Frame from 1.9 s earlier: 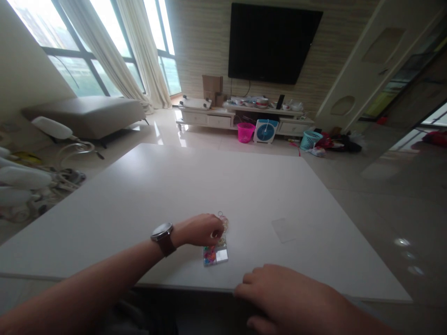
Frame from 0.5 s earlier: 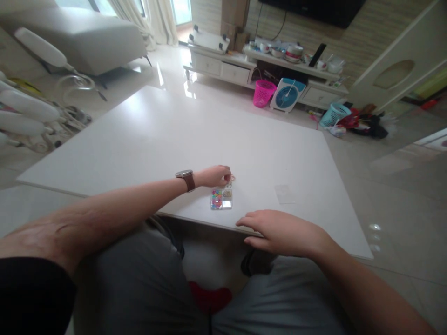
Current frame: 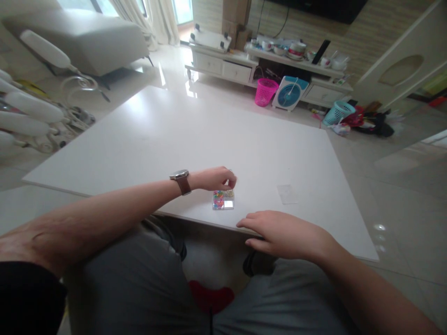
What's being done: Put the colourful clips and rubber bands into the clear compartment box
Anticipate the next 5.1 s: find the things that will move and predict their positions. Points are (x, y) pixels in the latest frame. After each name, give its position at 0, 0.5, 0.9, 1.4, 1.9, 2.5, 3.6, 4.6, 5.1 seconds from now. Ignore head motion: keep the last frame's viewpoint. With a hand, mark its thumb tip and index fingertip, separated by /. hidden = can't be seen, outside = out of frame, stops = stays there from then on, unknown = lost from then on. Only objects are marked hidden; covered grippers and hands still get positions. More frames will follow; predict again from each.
yellow rubber bands: (231, 185) (231, 187) (230, 189) (229, 191) (229, 194) stops
bunch of small metal rings: hidden hidden hidden hidden hidden (228, 177) (230, 175) (231, 199) (229, 204)
left hand: (229, 187)/(230, 191) (229, 191)/(231, 193) (228, 191)/(227, 192) (227, 192)/(226, 196) (225, 193)/(223, 197) (230, 182)/(231, 179) (230, 177)/(232, 178) (233, 201)/(236, 204) (227, 177)/(230, 179)

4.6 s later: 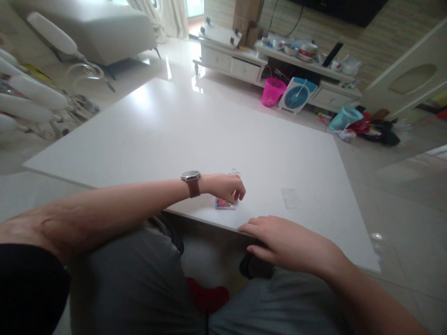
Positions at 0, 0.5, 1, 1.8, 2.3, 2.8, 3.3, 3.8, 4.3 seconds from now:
left hand: (235, 201)/(238, 204) (231, 176)/(233, 178) (226, 176)/(228, 177) (230, 177)/(230, 178) (228, 178)/(227, 180) (231, 201)/(230, 202) (231, 183)/(233, 186) (231, 180)/(238, 182) (232, 181)/(230, 181)

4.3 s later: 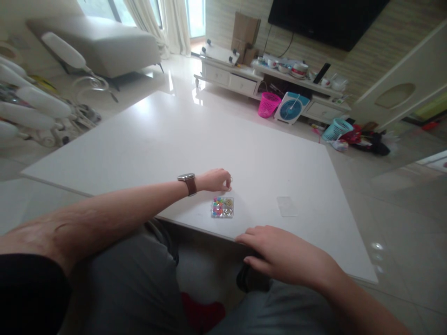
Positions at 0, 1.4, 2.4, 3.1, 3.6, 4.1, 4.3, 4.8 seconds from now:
copper-coloured ring clip: (230, 185) (229, 187) (230, 189) (226, 189) (228, 193) (232, 199) (231, 205) (228, 211)
left hand: (229, 189)/(228, 190) (227, 185)/(227, 187) (229, 191)/(229, 188) (224, 188)/(223, 189) (225, 194)/(225, 195) (232, 199)/(231, 198) (230, 208)/(230, 208) (229, 203)/(232, 206)

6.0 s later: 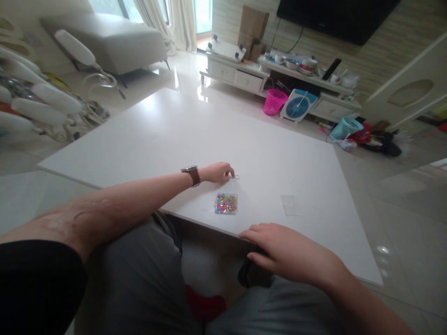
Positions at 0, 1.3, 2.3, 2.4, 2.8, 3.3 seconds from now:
silver ring clip: (236, 177) (232, 205) (231, 209) stops
left hand: (228, 178)/(232, 178) (229, 207)/(229, 208) (232, 210)/(243, 200) stops

